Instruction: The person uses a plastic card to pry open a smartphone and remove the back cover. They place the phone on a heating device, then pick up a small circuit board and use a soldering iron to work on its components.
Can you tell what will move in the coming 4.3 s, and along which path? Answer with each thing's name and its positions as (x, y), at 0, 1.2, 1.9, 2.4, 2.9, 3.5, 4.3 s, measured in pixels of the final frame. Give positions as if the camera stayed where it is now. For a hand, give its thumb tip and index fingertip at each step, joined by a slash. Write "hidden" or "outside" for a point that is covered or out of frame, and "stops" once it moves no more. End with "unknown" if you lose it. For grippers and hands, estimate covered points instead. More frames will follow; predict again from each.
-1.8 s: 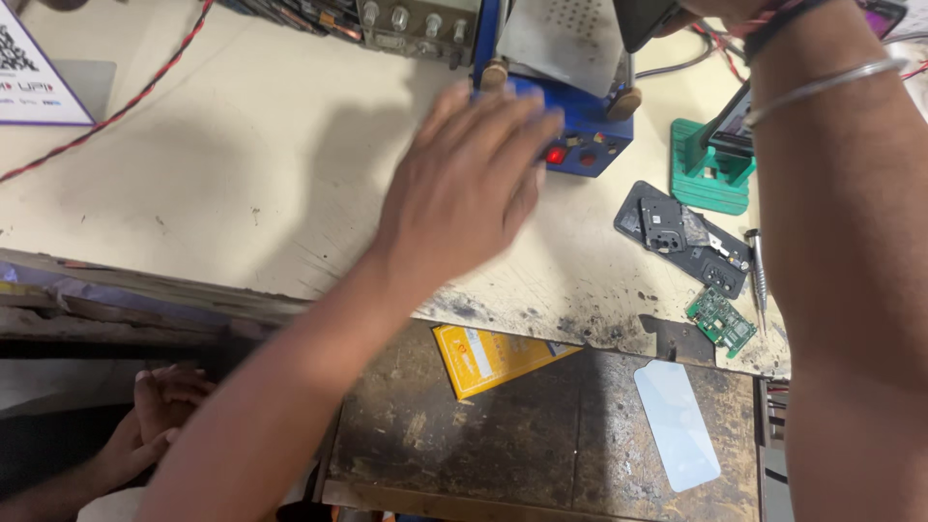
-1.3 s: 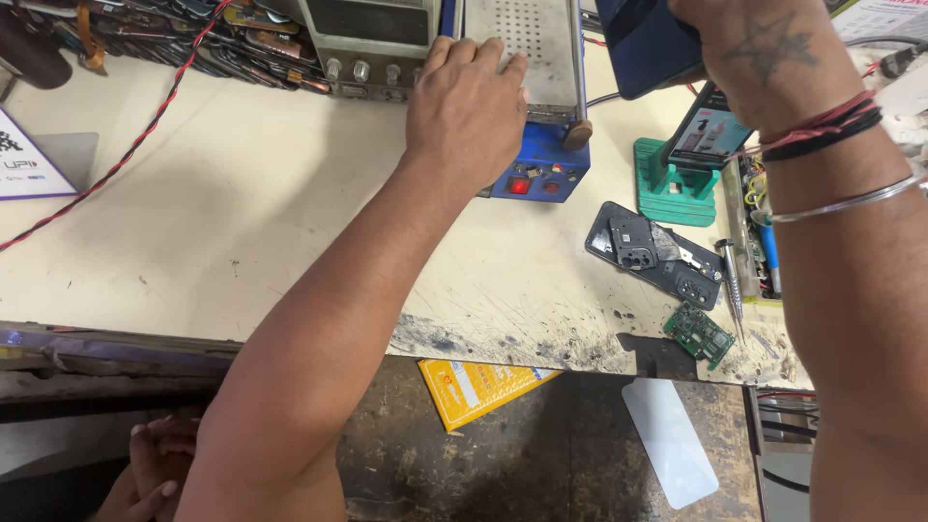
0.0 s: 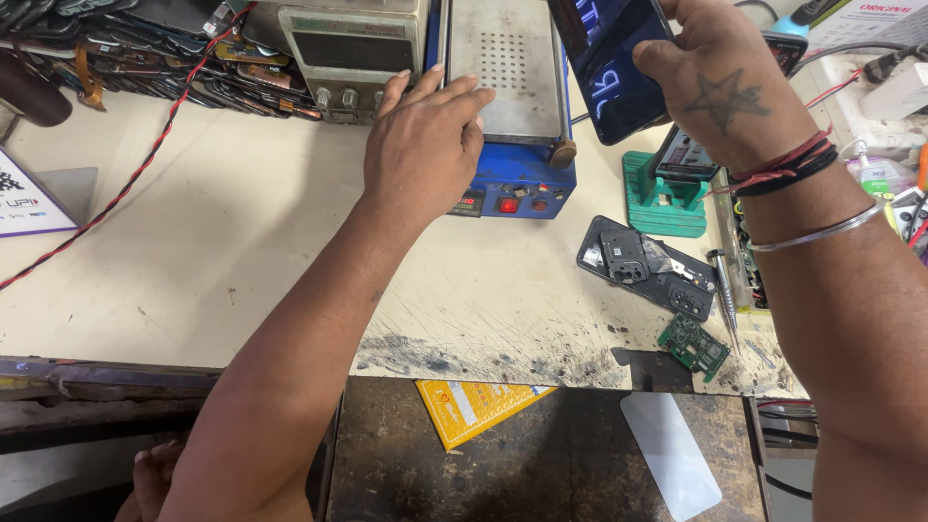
smartphone with exposed battery: (615, 61) hidden (486, 8) (484, 75) (493, 55) (491, 32) (515, 127)
left hand: (470, 120)/(487, 95) (448, 102)/(447, 55) (436, 101)/(398, 42) (430, 103)/(401, 62) (437, 103)/(441, 77) (442, 103)/(442, 75) (442, 301)/(418, 265)
right hand: (635, 55)/(620, 4) (512, 15)/(514, 19) (448, 56)/outside (454, 41)/(461, 26) (471, 120)/(463, 41) (462, 118)/(465, 54) (559, 262)/(557, 230)

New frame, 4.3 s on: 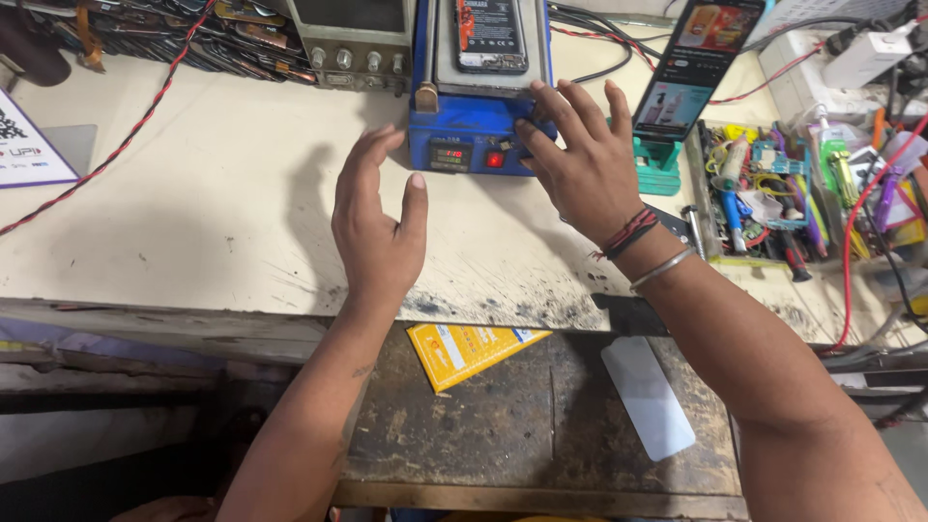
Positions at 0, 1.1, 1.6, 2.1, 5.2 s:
small green circuit board: (664, 290) (664, 290) (662, 312) (534, 426) (568, 394)
left hand: (417, 176)/(394, 136) (519, 427)/(531, 418) (505, 412)/(512, 400) (518, 413)/(523, 394) (585, 395)/(592, 373)
right hand: (524, 162)/(520, 126) (834, 278)/(842, 267) (675, 355)/(698, 322) (590, 470)/(582, 414) outside

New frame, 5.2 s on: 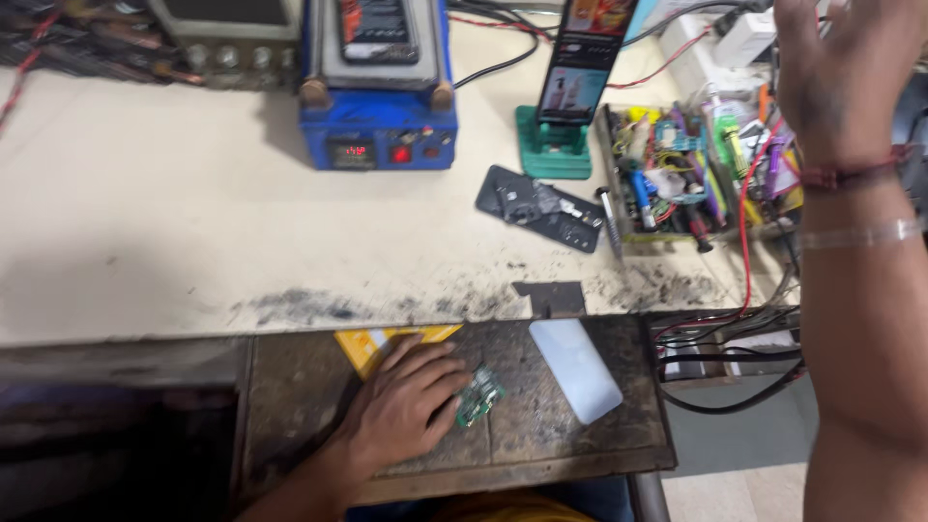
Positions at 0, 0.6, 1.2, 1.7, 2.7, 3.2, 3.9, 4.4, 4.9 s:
small green circuit board: (480, 396) (492, 451) (471, 418) (475, 405) stops
metal tweezers: hidden (455, 417) (433, 388) (433, 409) (433, 423) (431, 423) (437, 425) (436, 424) (429, 411)
left hand: (457, 401)/(464, 376) (483, 436)/(477, 417) (464, 402)/(462, 390) (463, 411)/(461, 406) (461, 417)/(462, 408) (459, 413)/(460, 405) (465, 417)/(467, 402) (464, 415)/(467, 404) (460, 406)/(465, 401)
right hand: (783, 50)/(817, 5) (544, 483)/(525, 439) (490, 451)/(483, 395) (488, 439)/(498, 392) (484, 461)/(505, 393) (479, 457)/(507, 391) (477, 453)/(493, 389) stops

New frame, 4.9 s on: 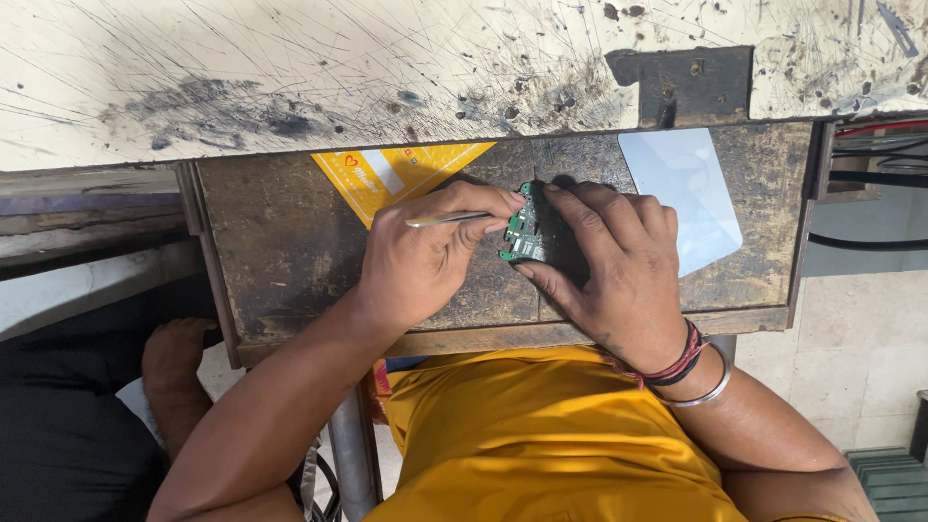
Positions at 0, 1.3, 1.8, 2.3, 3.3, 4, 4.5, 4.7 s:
small green circuit board: (528, 225) (618, 234) (618, 234) (618, 234) (618, 234) (618, 234) (606, 210) (615, 208)
metal tweezers: (450, 219) (412, 210) (444, 182) (453, 174) (492, 206) (505, 213) (509, 208) (499, 210)
green-handled soldering iron: hidden hidden hidden outside outside outside (755, 267) (750, 267)
left hand: (498, 213)/(505, 205) (462, 206)/(482, 200) (498, 185)/(499, 183) (501, 178)/(507, 172) (538, 199)/(548, 194) (546, 215)/(551, 216) (553, 202)/(556, 191) (555, 199)/(552, 190)
right hand: (521, 274)/(550, 188) (736, 266)/(819, 203) unknown

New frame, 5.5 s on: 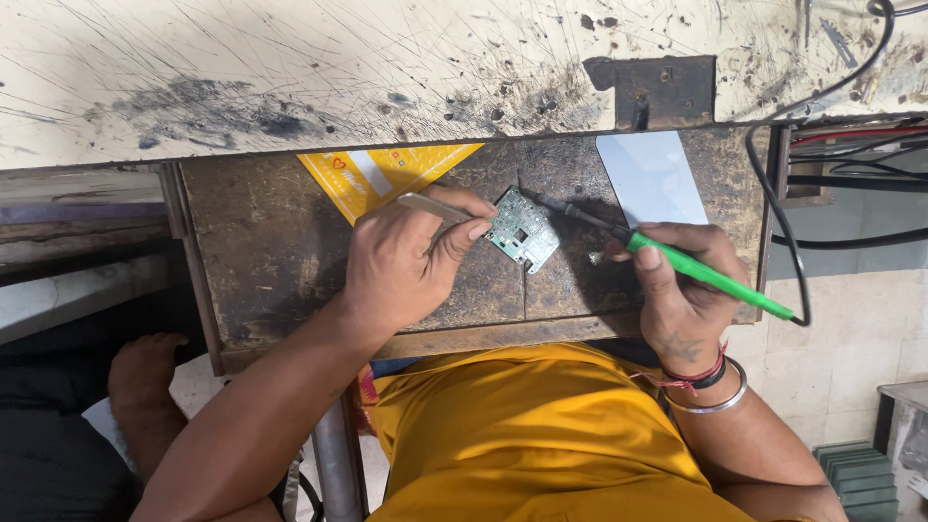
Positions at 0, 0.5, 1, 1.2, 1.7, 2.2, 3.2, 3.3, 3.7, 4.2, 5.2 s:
small green circuit board: (522, 229) (522, 229) (524, 229) (524, 227) (525, 227) (525, 230) (527, 230) (528, 229) (528, 231) (529, 220) (540, 207)
metal tweezers: (439, 209) (430, 219) (451, 236) (451, 237) (454, 237) (453, 238) (456, 237) (455, 238) (454, 238) (460, 222) (465, 172)
green-handled soldering iron: (655, 251) (658, 283) (641, 304) (632, 305) (626, 307) (624, 309) (624, 310) (625, 309) (625, 308) (626, 298) (617, 249)
left hand: (488, 221)/(476, 214) (484, 221)/(476, 211) (492, 230)/(487, 216) (491, 230)/(487, 213) (492, 231)/(485, 217) (490, 232)/(483, 218) (490, 231)/(488, 217) (491, 231)/(489, 217) (493, 231)/(488, 217) (491, 221)/(489, 210) (500, 179)/(496, 170)
right hand: (649, 245)/(652, 240) (654, 270)/(659, 266) (624, 285)/(628, 273) (614, 283)/(619, 276) (603, 283)/(607, 275) (602, 282)/(608, 275) (600, 283)/(607, 275) (601, 281)/(607, 274) (600, 283)/(607, 275) (602, 268)/(603, 259) (588, 212)/(587, 202)

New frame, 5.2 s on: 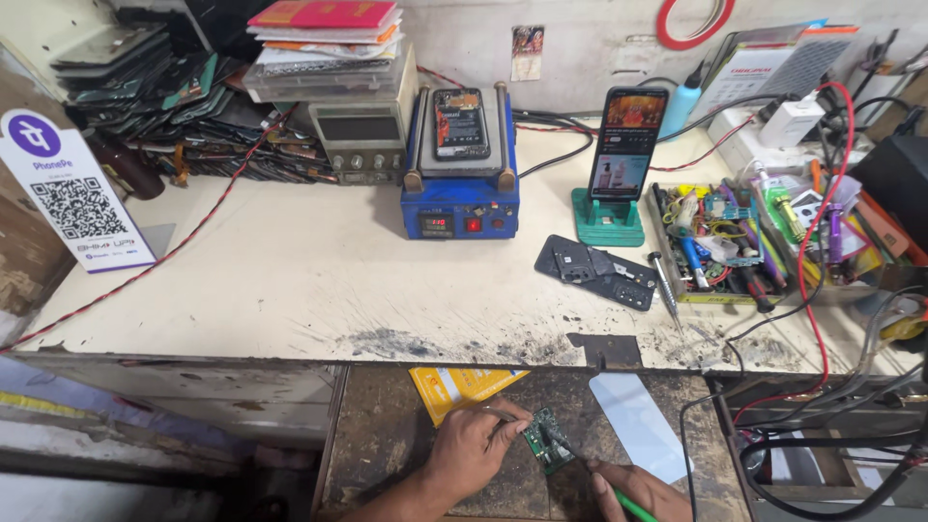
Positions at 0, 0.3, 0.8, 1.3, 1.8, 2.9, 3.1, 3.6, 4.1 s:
small green circuit board: (547, 439) (550, 444) (550, 445) (553, 449) (553, 451) (555, 452) (554, 451) (559, 464) (558, 464)
metal tweezers: (500, 418) (504, 420) (504, 418) (506, 427) (507, 429) (511, 432) (514, 433) (510, 455) (513, 458)
green-handled soldering iron: (624, 500) (626, 501) (627, 503) (619, 509) (629, 512) (630, 513) (628, 516) outside outside
left hand: (523, 424)/(521, 419) (524, 425)/(521, 418) (528, 426)/(524, 421) (531, 434)/(527, 427) (530, 438)/(528, 430) (531, 438)/(529, 432) (530, 439)/(530, 434) (533, 458)/(533, 453) (535, 459)/(533, 448)
right hand: (597, 467)/(595, 459) (595, 469)/(593, 458) (596, 468)/(595, 459) (604, 488)/(601, 478) (606, 493)/(602, 477) (608, 492)/(606, 479) (607, 491)/(606, 479) (612, 513)/(611, 500) (613, 514)/(611, 502)

